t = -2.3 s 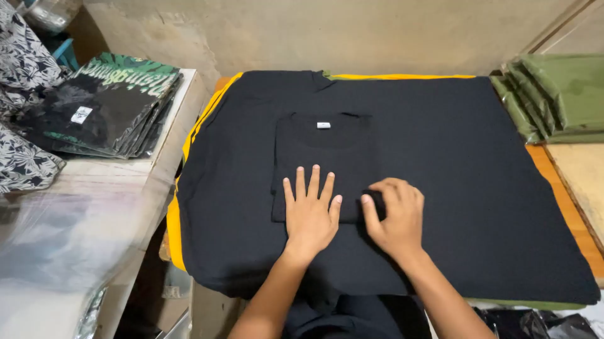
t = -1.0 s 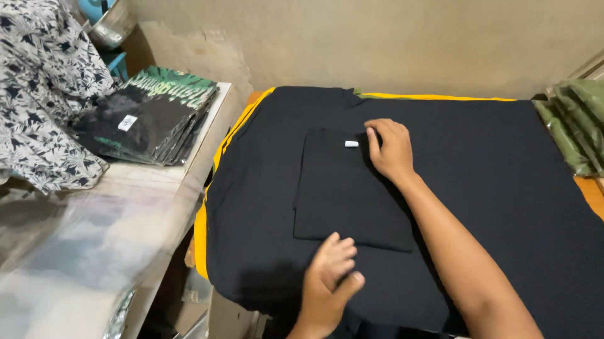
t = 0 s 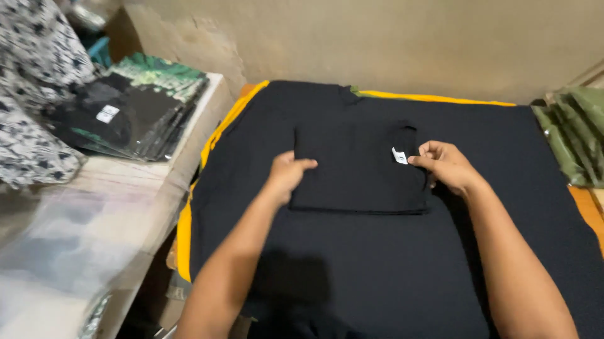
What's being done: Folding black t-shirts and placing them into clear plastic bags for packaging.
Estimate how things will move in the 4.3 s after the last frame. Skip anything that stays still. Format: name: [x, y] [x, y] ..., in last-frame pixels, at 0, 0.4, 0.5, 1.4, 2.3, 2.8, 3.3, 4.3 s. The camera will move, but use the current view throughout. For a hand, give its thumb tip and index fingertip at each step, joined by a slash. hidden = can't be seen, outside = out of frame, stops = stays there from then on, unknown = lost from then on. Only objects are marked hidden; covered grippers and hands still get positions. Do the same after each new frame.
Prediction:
folded black t-shirt: [357, 169] [351, 176] [353, 173] [351, 179] [349, 184] [355, 174] [345, 190] [361, 169]
left hand: [312, 165]/[308, 160] [323, 130]/[334, 112] [336, 123]/[347, 107] [334, 146]/[319, 128] [320, 190]/[302, 177] [327, 159]/[318, 134] [337, 157]/[315, 134] [327, 149]/[316, 132]
right hand: [412, 161]/[421, 160] [376, 219]/[394, 210] [365, 224]/[381, 215] [408, 170]/[409, 161] [384, 180]/[404, 172] [379, 149]/[379, 144] [352, 169]/[342, 141] [380, 180]/[374, 152]

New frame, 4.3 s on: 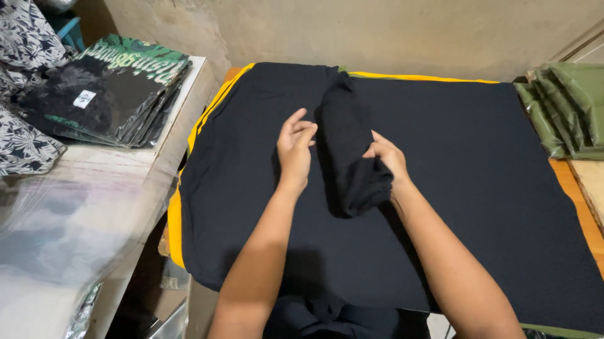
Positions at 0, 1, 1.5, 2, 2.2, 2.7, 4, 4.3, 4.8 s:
folded black t-shirt: [351, 149] [308, 171] [339, 203] [400, 167] [423, 157] [421, 161] [439, 162] stops
clear plastic bag: hidden hidden hidden hidden hidden [30, 258] [354, 129] [346, 130] [340, 130]
left hand: [315, 128]/[304, 111] [265, 112]/[270, 118] [324, 133]/[313, 134] [249, 188]/[237, 171] [174, 218]/[145, 199] [121, 223]/[122, 220] [349, 192]/[362, 190] [295, 170]/[317, 166] [300, 158]/[312, 146]
right hand: [370, 159]/[363, 131] [357, 209]/[347, 207] [343, 158]/[334, 152] [410, 134]/[412, 130] [444, 131]/[437, 133] [432, 133]/[436, 138] [453, 134]/[457, 137] [456, 134]/[461, 139] [456, 132]/[463, 138]

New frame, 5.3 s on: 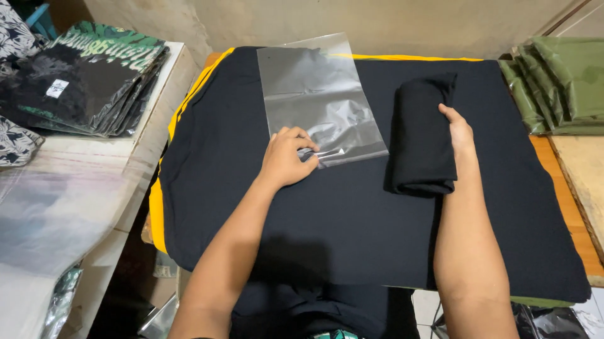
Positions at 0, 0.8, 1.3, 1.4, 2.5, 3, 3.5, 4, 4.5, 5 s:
folded black t-shirt: [425, 136] [421, 135] [418, 135] [409, 140] [359, 176] [362, 170] [362, 154] [377, 150] [416, 130] [401, 138]
clear plastic bag: [317, 104] [294, 102] [289, 90] [286, 90] [307, 78] [321, 86] [354, 93] [383, 91] [421, 135] [400, 135]
left hand: [316, 160]/[316, 154] [310, 138]/[313, 141] [306, 116]/[309, 120] [306, 114]/[309, 117] [335, 112]/[330, 104] [338, 117]/[347, 102] [363, 142]/[376, 126] [386, 135]/[329, 104] [420, 184]/[395, 134] [364, 142]/[366, 134]
right hand: [436, 105]/[448, 109] [434, 105]/[446, 107] [428, 101]/[437, 96] [417, 103]/[427, 95] [352, 134]/[341, 126] [359, 129]/[356, 120] [367, 115]/[374, 113] [396, 108]/[399, 104] [448, 96]/[442, 84] [421, 101]/[408, 102]

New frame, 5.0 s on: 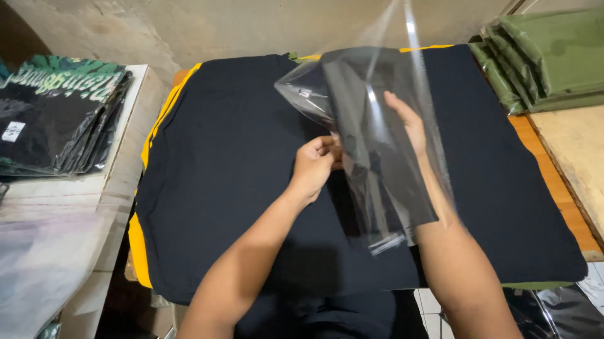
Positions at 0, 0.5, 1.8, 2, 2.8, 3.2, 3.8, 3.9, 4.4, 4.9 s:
folded black t-shirt: [377, 139] [360, 169] [343, 180] [349, 182] [362, 189] [354, 174] [350, 166] [351, 165] [344, 162] [344, 155]
clear plastic bag: [376, 137] [378, 156] [351, 177] [354, 178] [358, 184] [352, 174] [349, 166] [348, 166] [347, 163] [342, 160]
left hand: [340, 149]/[341, 141] [310, 126]/[299, 122] [288, 130]/[299, 133] [287, 138]/[297, 136] [277, 157]/[281, 166] [239, 159]/[237, 168] [240, 156]/[241, 161] [239, 160]/[241, 163] [242, 160]/[244, 166] [254, 133]/[253, 121]
right hand: [392, 100]/[380, 101] [357, 125]/[351, 108] [327, 230]/[322, 192] [337, 224]/[340, 192] [334, 185]/[336, 156] [317, 189]/[315, 144] [304, 186]/[294, 146] [309, 179]/[298, 143] [303, 188]/[278, 180] [315, 183]/[305, 135]

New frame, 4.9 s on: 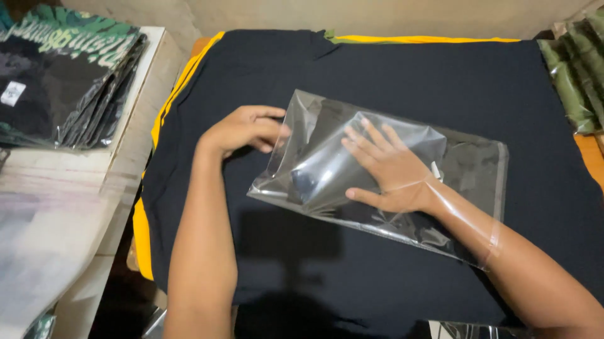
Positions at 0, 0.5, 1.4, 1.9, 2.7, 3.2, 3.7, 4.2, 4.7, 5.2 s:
folded black t-shirt: [389, 171] [385, 167] [374, 160] [375, 156] [370, 157] [372, 154] stops
clear plastic bag: [385, 176] [385, 176] [379, 169] [382, 162] [374, 161] [376, 155] stops
left hand: [284, 133]/[282, 115] [306, 90]/[303, 84] [301, 73]/[299, 72] [299, 71]/[297, 68] [299, 75]/[295, 66] [337, 99]/[330, 84] [334, 94]/[330, 85] [334, 105]/[331, 82] [335, 111]/[331, 82] [337, 116]/[330, 80]
right hand: [350, 199]/[344, 141] [341, 192]/[337, 129] [318, 180]/[321, 108] [350, 183]/[370, 121] [359, 215]/[359, 127] [387, 221]/[370, 127] [402, 202]/[369, 131] [411, 227]/[386, 140] [414, 233]/[419, 133] [412, 231]/[426, 128]

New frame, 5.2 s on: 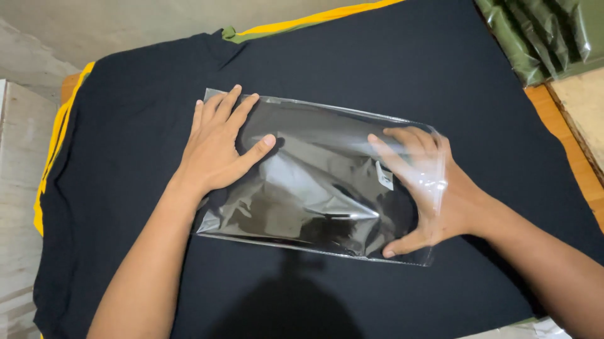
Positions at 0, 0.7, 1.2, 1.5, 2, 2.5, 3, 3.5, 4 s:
folded black t-shirt: [323, 176] [318, 183] [306, 185] [309, 194] [324, 199] [303, 218] [294, 219] [273, 192] [246, 175]
clear plastic bag: [324, 177] [318, 184] [304, 179] [303, 187] [316, 192] [301, 219] [291, 217] [273, 194] [253, 213]
left hand: [271, 143]/[252, 99] [266, 141]/[246, 93] [292, 150]/[255, 96] [256, 132]/[253, 112] [401, 303]/[412, 277] outside/[314, 326] [323, 331]/[330, 319] [313, 309]/[321, 297] [311, 299]/[318, 286]
right hand: [386, 258]/[372, 140] [397, 254]/[385, 154] [377, 269]/[354, 204] [354, 269]/[344, 199] [371, 284]/[345, 218] [313, 288]/[298, 239] [322, 277]/[298, 235] [287, 250]/[280, 203] [262, 222]/[251, 183]

